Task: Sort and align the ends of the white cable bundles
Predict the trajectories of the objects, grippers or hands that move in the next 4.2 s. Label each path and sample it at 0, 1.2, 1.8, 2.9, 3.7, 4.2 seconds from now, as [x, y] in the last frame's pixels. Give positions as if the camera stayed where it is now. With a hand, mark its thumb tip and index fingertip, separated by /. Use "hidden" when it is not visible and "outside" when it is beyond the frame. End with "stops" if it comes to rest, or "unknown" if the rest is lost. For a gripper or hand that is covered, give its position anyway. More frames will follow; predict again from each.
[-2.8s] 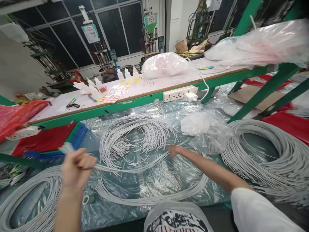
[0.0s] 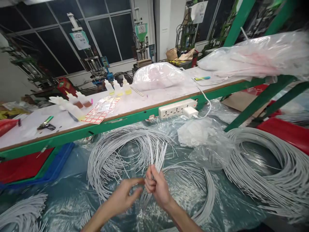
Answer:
thin white cable bundle: [151, 180] [153, 195] [154, 194] [168, 169] [162, 167] [163, 166]
left hand: [143, 185]/[148, 181] [152, 170]/[152, 185] [152, 171]/[150, 183] [147, 134]/[146, 132] unknown
right hand: [152, 164]/[150, 178] [149, 186]/[143, 203] [145, 196]/[151, 214] [159, 167]/[166, 185] [153, 166]/[161, 183] [158, 160]/[160, 177]

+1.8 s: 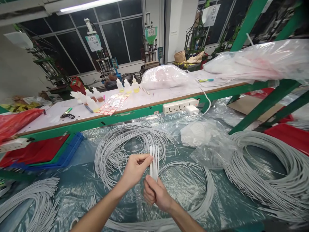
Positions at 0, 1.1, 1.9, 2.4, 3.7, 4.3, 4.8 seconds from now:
thin white cable bundle: [154, 175] [169, 162] [163, 159] [165, 158] [154, 181] [155, 187] [158, 187]
left hand: [154, 156]/[152, 167] [151, 132]/[150, 130] unknown
right hand: [147, 176]/[151, 193] [160, 159]/[166, 176] [155, 157]/[161, 173] [160, 153]/[161, 168] [153, 160]/[149, 169] [149, 180]/[150, 192] [152, 182]/[155, 193]

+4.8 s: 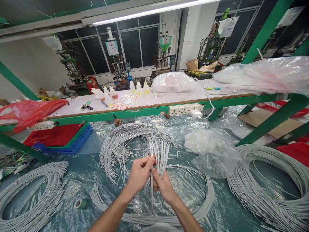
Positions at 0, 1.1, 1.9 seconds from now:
left hand: [155, 157]/[153, 170] [160, 154]/[159, 158] [157, 154]/[168, 161]
right hand: [153, 169]/[154, 181] [150, 179]/[148, 195] [151, 179]/[151, 199]

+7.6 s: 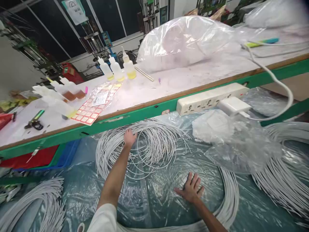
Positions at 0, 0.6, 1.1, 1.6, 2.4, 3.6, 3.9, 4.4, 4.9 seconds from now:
thick white cable bundle: hidden hidden [130, 136] [124, 134] [166, 192] outside [180, 217] outside outside
left hand: [136, 132]/[131, 129] [136, 130]/[136, 129] [139, 128]/[137, 125] [138, 128]/[138, 123] [116, 161]/[121, 156] [131, 163]/[134, 159] [138, 184]/[139, 170] [203, 215]/[196, 216] outside/[187, 208]
right hand: [175, 186]/[190, 173] [175, 188]/[187, 172] [176, 188]/[187, 174] [170, 171]/[178, 165] [238, 180]/[272, 201] outside [228, 208]/[244, 226] [191, 221]/[200, 228] [184, 223]/[190, 226]

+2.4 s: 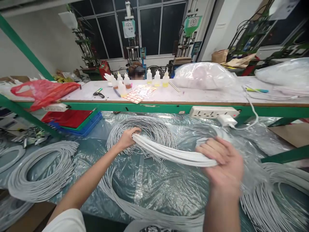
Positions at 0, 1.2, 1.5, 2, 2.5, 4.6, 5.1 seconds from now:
thick white cable bundle: [171, 155] [184, 200] [169, 194] [161, 193] [167, 203] [162, 146] [153, 167]
left hand: [137, 136]/[141, 133] [140, 147]/[142, 146] [139, 168]/[141, 158] [188, 195]/[183, 196] [176, 190]/[179, 180] unknown
right hand: [215, 140]/[229, 155] [254, 205]/outside [209, 177]/[216, 195] [183, 173]/[187, 185] [177, 178]/[179, 189] [217, 136]/[223, 143] unknown

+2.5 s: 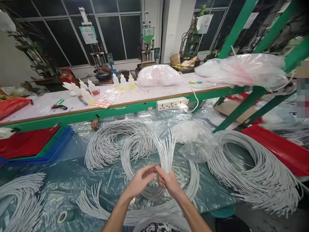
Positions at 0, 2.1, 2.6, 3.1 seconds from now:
thick white cable bundle: [152, 192] [143, 144] [140, 167] [136, 170]
right hand: [156, 166]/[160, 176] [182, 122]/[186, 126] unknown

